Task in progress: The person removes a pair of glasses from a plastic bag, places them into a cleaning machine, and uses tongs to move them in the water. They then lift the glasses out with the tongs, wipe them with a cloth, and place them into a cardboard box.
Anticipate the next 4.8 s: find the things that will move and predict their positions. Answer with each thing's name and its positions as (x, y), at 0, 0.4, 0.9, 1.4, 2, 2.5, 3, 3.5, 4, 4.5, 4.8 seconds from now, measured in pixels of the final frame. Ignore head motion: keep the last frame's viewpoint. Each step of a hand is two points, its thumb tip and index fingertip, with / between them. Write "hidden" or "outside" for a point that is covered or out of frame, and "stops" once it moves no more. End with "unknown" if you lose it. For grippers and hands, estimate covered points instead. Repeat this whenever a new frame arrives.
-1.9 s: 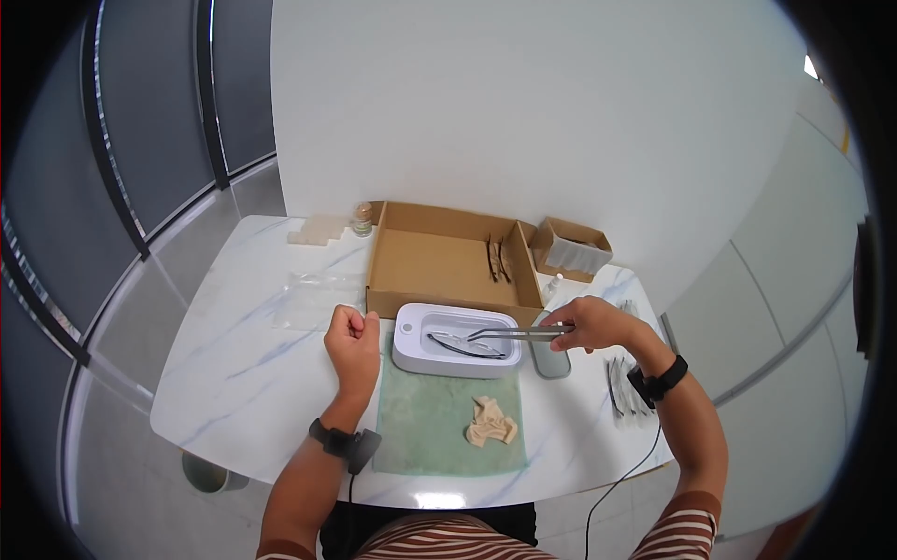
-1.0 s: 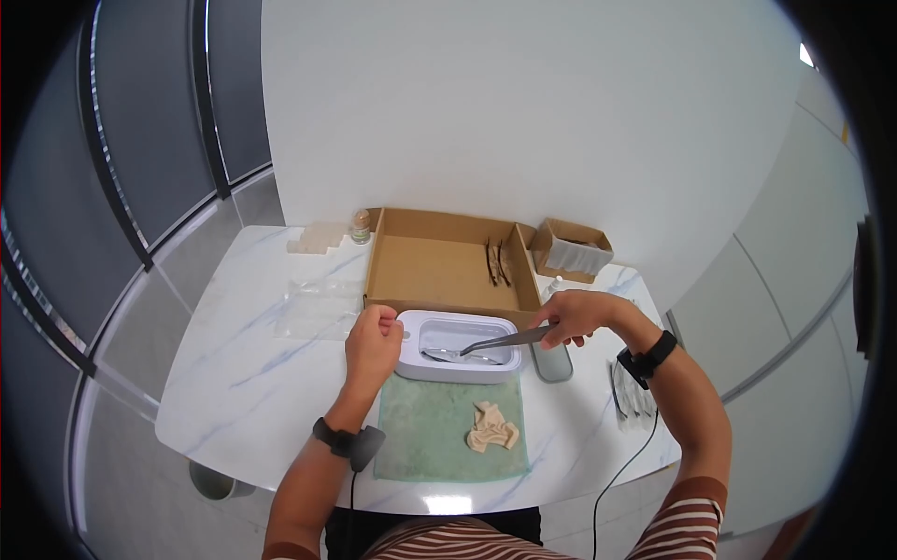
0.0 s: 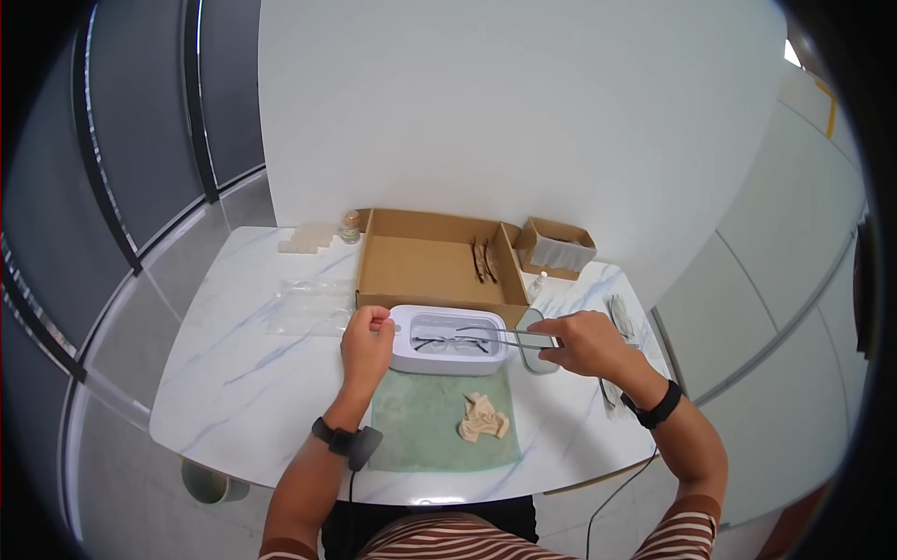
left hand: (387, 322)/(383, 316) (375, 315)/(374, 312) (375, 314)/(373, 313) (376, 315)/(375, 314) (380, 318)/(380, 317) (379, 322)/(383, 313) (362, 315)/(369, 311) (357, 320)/(364, 316) stops

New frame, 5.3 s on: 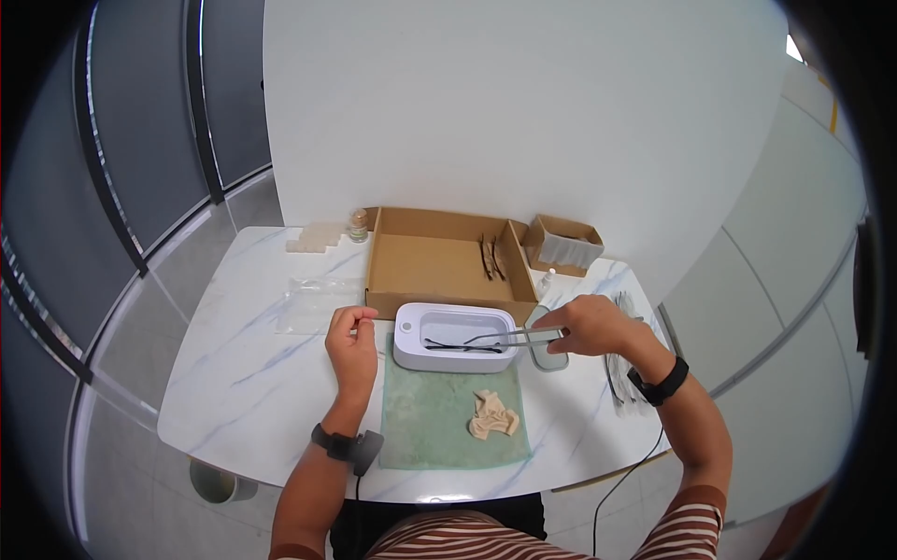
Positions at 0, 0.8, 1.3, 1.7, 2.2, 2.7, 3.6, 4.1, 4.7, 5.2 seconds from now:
long metal tongs: (535, 336) (535, 330) (539, 306) (537, 322) (536, 332) (531, 320) (553, 323) (547, 326) (543, 328) (545, 316)
thin black-armed eyeglasses: (462, 347) (460, 346) (463, 326) (463, 325) (462, 324) (460, 341) stops
left hand: (364, 321)/(371, 316) (365, 321)/(372, 315) (364, 320)/(373, 314) (365, 320)/(373, 315) (368, 322)/(376, 317) (369, 322)/(376, 317) (391, 330)/(392, 316) (417, 357)/(407, 323) (421, 357)/(407, 329) (369, 311)/(378, 342)
right hand: (556, 348)/(541, 328) (552, 337)/(537, 324) (549, 321)/(538, 302) (550, 332)/(535, 311) (544, 342)/(532, 323) (546, 332)/(536, 316) (567, 353)/(570, 331) (562, 354)/(565, 333) (562, 350)/(562, 327) (569, 325)/(559, 309)

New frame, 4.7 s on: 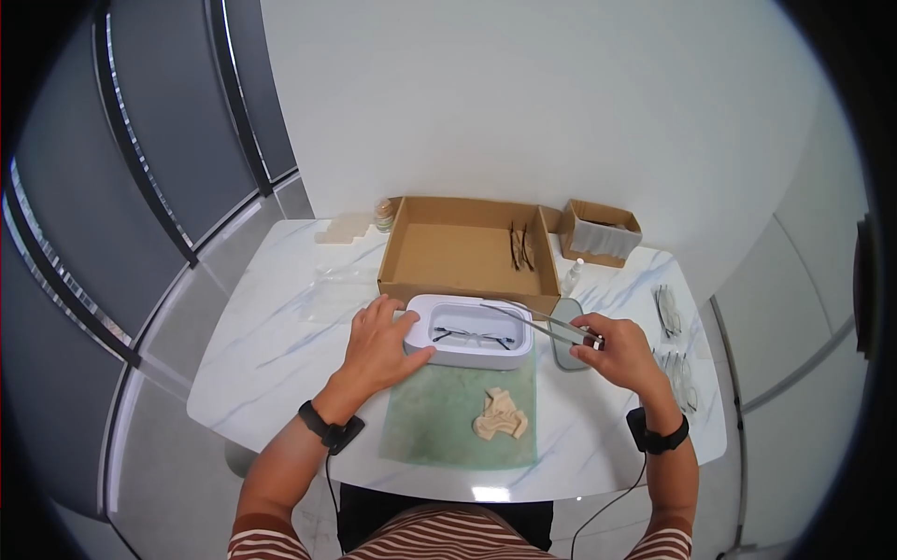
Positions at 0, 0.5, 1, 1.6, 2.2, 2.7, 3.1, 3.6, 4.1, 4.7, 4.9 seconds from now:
long metal tongs: (556, 326) (558, 313) (538, 307) (531, 312) (560, 334) (552, 314) (546, 325) (556, 339) (564, 329) (556, 341) (553, 341)
thin black-armed eyeglasses: (474, 336) (474, 336) (472, 336) (471, 336) (493, 272) (508, 245) (495, 262) (492, 298) (492, 282) (487, 306) (486, 296)
left hand: (425, 350)/(414, 321) (368, 303)/(378, 334) (364, 309)/(375, 335) (372, 309)/(382, 335) (369, 308)/(381, 334) (388, 311)/(389, 311) (403, 327)/(402, 312) (404, 331)/(403, 311) (404, 330)/(403, 311) (404, 329)/(403, 310) (397, 320)/(399, 308)
right hand: (576, 352)/(578, 325) (584, 324)/(576, 306) (568, 309)/(560, 298) (557, 313)/(544, 303) (566, 356)/(566, 335) (562, 343)/(562, 325) (557, 348)/(556, 331) (578, 351)/(579, 332) (583, 345)/(583, 322) (580, 357)/(580, 334) (582, 367)/(580, 342)

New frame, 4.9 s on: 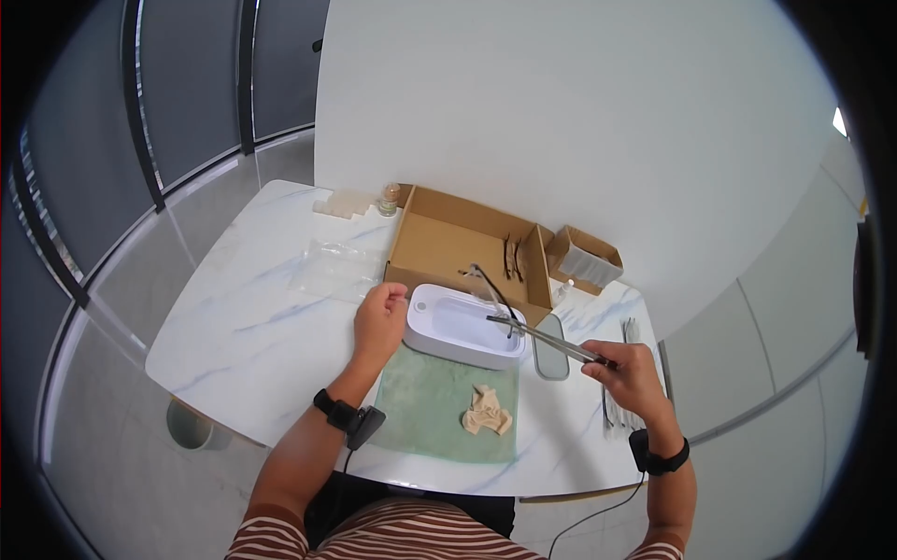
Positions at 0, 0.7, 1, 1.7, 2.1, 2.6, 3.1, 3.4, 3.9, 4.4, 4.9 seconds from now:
long metal tongs: (563, 346) (520, 389) (616, 347) (591, 381) (590, 375) (617, 380) stops
thin black-armed eyeglasses: (498, 297) (434, 378) (436, 376) (436, 376) (436, 376) (437, 377) (445, 383) (446, 396) (414, 384) (454, 401) (460, 413)
beige wiping cloth: (486, 412) (486, 412) (486, 412) (486, 412) (486, 412) (478, 413) (499, 399) (474, 391) (417, 400) (504, 393) (521, 405)
left hand: (401, 304)/(404, 293) (381, 284)/(384, 278) (377, 284)/(381, 279) (425, 321)/(431, 318) (398, 350)/(404, 347) (393, 362)/(403, 358) (404, 375)/(408, 371) (404, 393)/(412, 387) (405, 387)/(409, 373) (415, 414)/(416, 406) (461, 392)/(467, 391)
right hand: (582, 372)/(583, 350) (537, 403)/(532, 384) (604, 384)/(609, 361) (562, 391)/(571, 377) (562, 389)/(569, 375) (484, 428)/(482, 408) (511, 405)/(512, 400) (490, 402)/(490, 395) (430, 399)/(432, 396) (517, 404)/(517, 400) (538, 415)/(543, 408)

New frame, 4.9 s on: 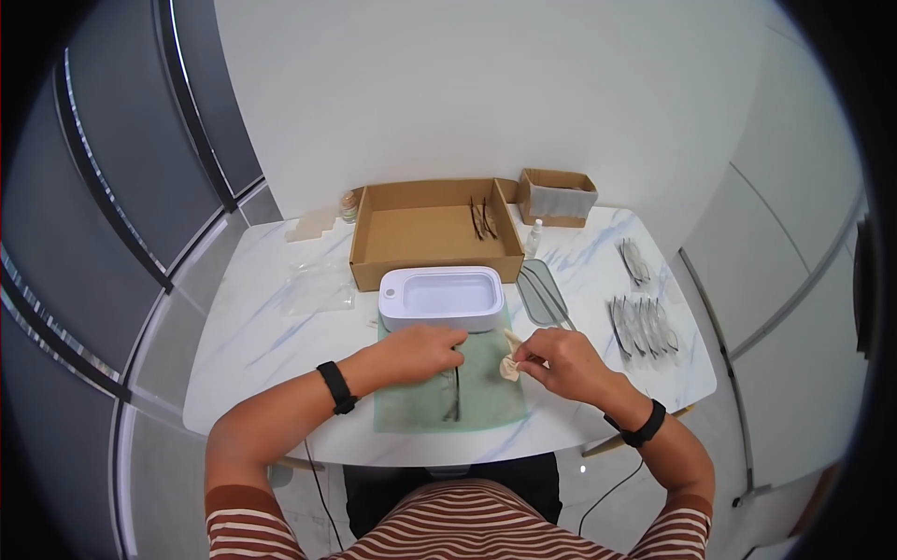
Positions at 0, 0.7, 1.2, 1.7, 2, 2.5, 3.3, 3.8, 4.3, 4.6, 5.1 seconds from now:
thin black-armed eyeglasses: (454, 384) (425, 375) (457, 365) (461, 359) (450, 354) (461, 365) (460, 361) (473, 339) (476, 341) (473, 340) (480, 330)
beige wiping cloth: (512, 360) (437, 381) (494, 355) (498, 341) (499, 334) (486, 356) (479, 370) (513, 337) (516, 338) (547, 337) (482, 368)
left hand: (446, 363)/(453, 360) (423, 377)/(421, 372) (423, 377)/(422, 372) (429, 372)/(427, 365) (418, 368)/(417, 363) (424, 363)/(423, 357) (435, 360)/(435, 358) (428, 351)/(427, 344) (448, 352)/(449, 336) (454, 341)/(456, 326) (460, 340)/(461, 325)
right hand: (524, 365)/(526, 358) (441, 378)/(439, 375) (506, 357)/(504, 356) (511, 346)/(510, 340) (506, 334)/(507, 330) (495, 366)/(494, 357) (489, 380)/(486, 374) (515, 332)/(524, 323) (521, 337)/(522, 321) (548, 337)/(550, 322) (502, 374)/(489, 365)

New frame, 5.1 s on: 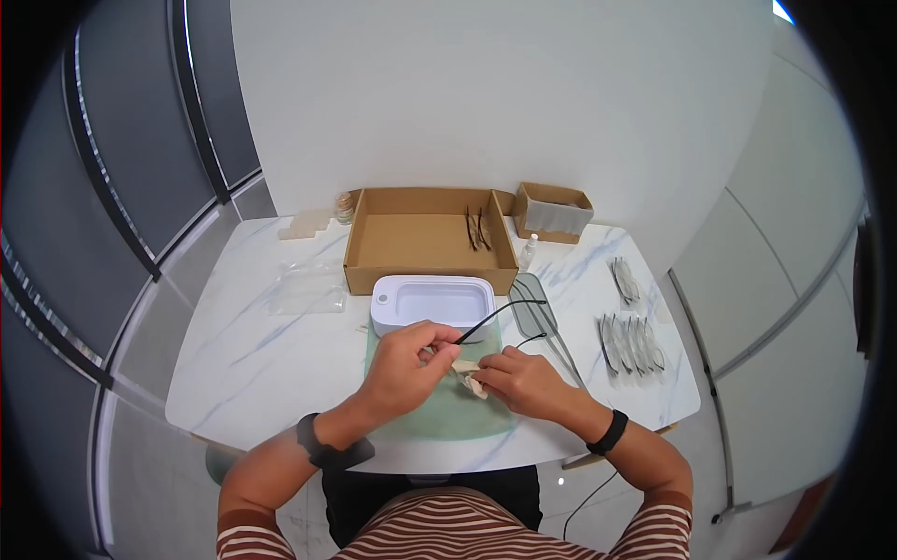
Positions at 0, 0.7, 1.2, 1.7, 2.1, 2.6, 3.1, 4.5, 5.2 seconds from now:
thin black-armed eyeglasses: (472, 342) (446, 364) (457, 349) (498, 337) (504, 328) (473, 358) (468, 356) (441, 383) (444, 386)
beige wiping cloth: (471, 378) (495, 350) (553, 344) (477, 369) (487, 362) (536, 319) (498, 380) (464, 364) (436, 390)
left hand: (454, 351)/(455, 335) (425, 352)/(427, 341) (440, 349)/(440, 338) (464, 361)/(484, 332) (473, 362)/(487, 329) (460, 377)/(461, 366) (446, 373)/(449, 365) (420, 398)/(421, 394) (422, 401)/(423, 394)
right hand: (492, 385)/(480, 376) (514, 360)/(505, 356) (557, 347)/(555, 335) (483, 360)/(472, 357) (489, 348)/(479, 354) (555, 302)/(548, 313) (502, 374)/(495, 366) (477, 378)/(470, 366) (452, 415)/(432, 399)

